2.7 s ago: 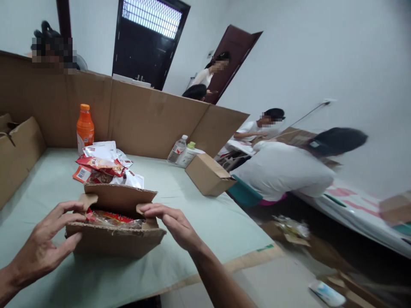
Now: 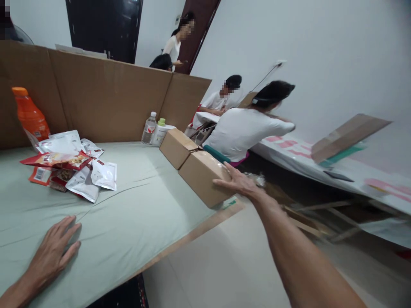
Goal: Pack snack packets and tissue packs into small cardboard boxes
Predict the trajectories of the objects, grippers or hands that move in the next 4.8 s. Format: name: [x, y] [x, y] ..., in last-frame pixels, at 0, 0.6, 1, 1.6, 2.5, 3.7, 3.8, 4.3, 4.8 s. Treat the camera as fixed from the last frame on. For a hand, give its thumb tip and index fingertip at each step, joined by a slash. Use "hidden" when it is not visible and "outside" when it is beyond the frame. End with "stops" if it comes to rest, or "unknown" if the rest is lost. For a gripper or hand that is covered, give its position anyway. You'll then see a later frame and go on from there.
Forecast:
taped cardboard box: [207, 177] [200, 191] stops
long cardboard box: outside outside outside outside [11, 307] outside outside outside [39, 283]
large red snack packet: [57, 160] [57, 160] [57, 160] [57, 160] [57, 160] [64, 245] [65, 260] [56, 284] [73, 275]
left hand: [76, 241]/[81, 226] [50, 253]/[56, 232] outside outside outside outside outside outside outside/[43, 306]
right hand: [212, 179]/[220, 165] [119, 221]/[118, 208] [102, 250]/[95, 232] [103, 238]/[100, 225] [97, 237]/[103, 198] unknown

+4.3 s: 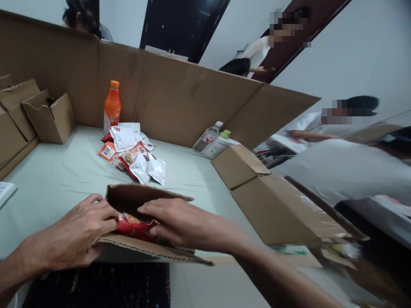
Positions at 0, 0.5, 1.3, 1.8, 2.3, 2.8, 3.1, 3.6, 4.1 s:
long cardboard box: [149, 227] [149, 223] [150, 223] [147, 226] [148, 224] [146, 219] [147, 212] [153, 212] [157, 215]
large red snack packet: [133, 225] [143, 225] [143, 225] [143, 225] [143, 225] [143, 225] [143, 225] [143, 225] hidden
silver-white pouches: [148, 169] [147, 170] [161, 185] [147, 192] [126, 202] [145, 210] [145, 210] [145, 210] hidden
left hand: [99, 236]/[122, 234] [100, 236]/[126, 234] [96, 234]/[122, 235] [100, 231]/[130, 234] [99, 233]/[123, 237] [99, 226]/[113, 218] [100, 217]/[98, 194] [110, 221]/[113, 189] [117, 213]/[124, 188]
right hand: [156, 223]/[143, 219] [156, 163]/[148, 162] [168, 183]/[161, 179] unknown

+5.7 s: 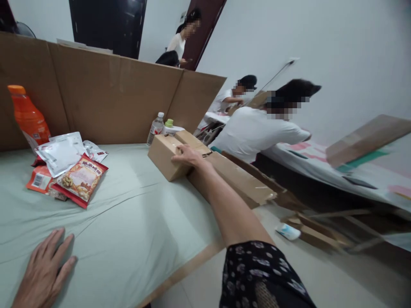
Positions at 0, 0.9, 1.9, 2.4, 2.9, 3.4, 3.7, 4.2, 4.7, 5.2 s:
small cardboard box: hidden outside [22, 267] [30, 266] [37, 259] [39, 288] [43, 276] [58, 270] [68, 269] [77, 263]
red-edged peanut packet: [81, 180] [81, 180] [81, 180] [75, 190] [123, 183] outside [2, 263] [24, 291] [65, 272] [65, 272]
white pouches with maroon label: [62, 152] [62, 152] [62, 152] [62, 152] [62, 152] [62, 152] [62, 152] [62, 152] [62, 152] [69, 167]
left hand: [68, 259]/[71, 238] outside outside outside outside outside outside outside outside outside
right hand: [171, 157]/[175, 149] outside/[66, 293] [100, 235]/[90, 234] [85, 183]/[74, 181] [131, 185]/[133, 185] [21, 262]/[30, 262] [33, 270]/[58, 263] [56, 291]/[66, 282] [76, 166]/[78, 167] [73, 164]/[79, 161]

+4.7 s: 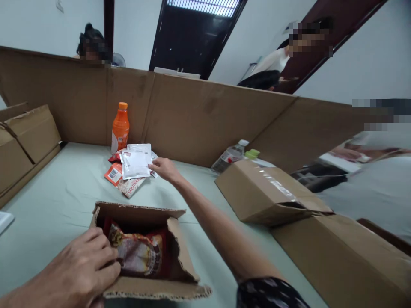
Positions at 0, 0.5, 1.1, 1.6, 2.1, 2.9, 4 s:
small cardboard box: [145, 254] [143, 252] [143, 248] [137, 252] [138, 262] [140, 263] [143, 264]
white pouches with maroon label: [136, 162] [137, 163] [161, 167] [204, 260] [179, 254] [126, 243] hidden
left hand: [108, 289]/[123, 281] [120, 292]/[125, 280] [98, 288]/[132, 252] [123, 277]/[134, 259] [116, 297]/[123, 302] [115, 295]/[121, 284] [101, 244]/[106, 215]
right hand: [150, 166]/[150, 167] [142, 163]/[145, 161] [172, 170]/[170, 164] [203, 254]/[190, 242] unknown

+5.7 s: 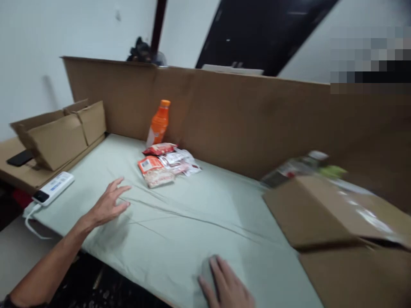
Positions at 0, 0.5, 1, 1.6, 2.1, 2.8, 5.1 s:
cardboard box with notched flap: [53, 137] [77, 147] [107, 159] [161, 220] [160, 224] [174, 220] [177, 218]
orange and white snack packet: [155, 171] [155, 171] [155, 171] [155, 171] [198, 194] [252, 257] [165, 225]
small red snack packet: [159, 149] [159, 149] [159, 149] [159, 149] [159, 149] [159, 149] [184, 160]

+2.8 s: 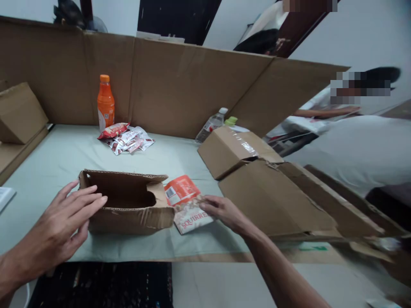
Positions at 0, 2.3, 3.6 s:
cardboard box with notched flap: [125, 202] [133, 197] [132, 217]
orange and white snack packet: [188, 204] [125, 208] hidden
small red snack packet: [114, 131] [132, 144] [105, 176]
left hand: [82, 219]/[105, 200] [110, 220]/[111, 222] [111, 212]/[113, 216]
right hand: [198, 206]/[199, 207] [141, 141]/[137, 145] [126, 178]/[128, 186]

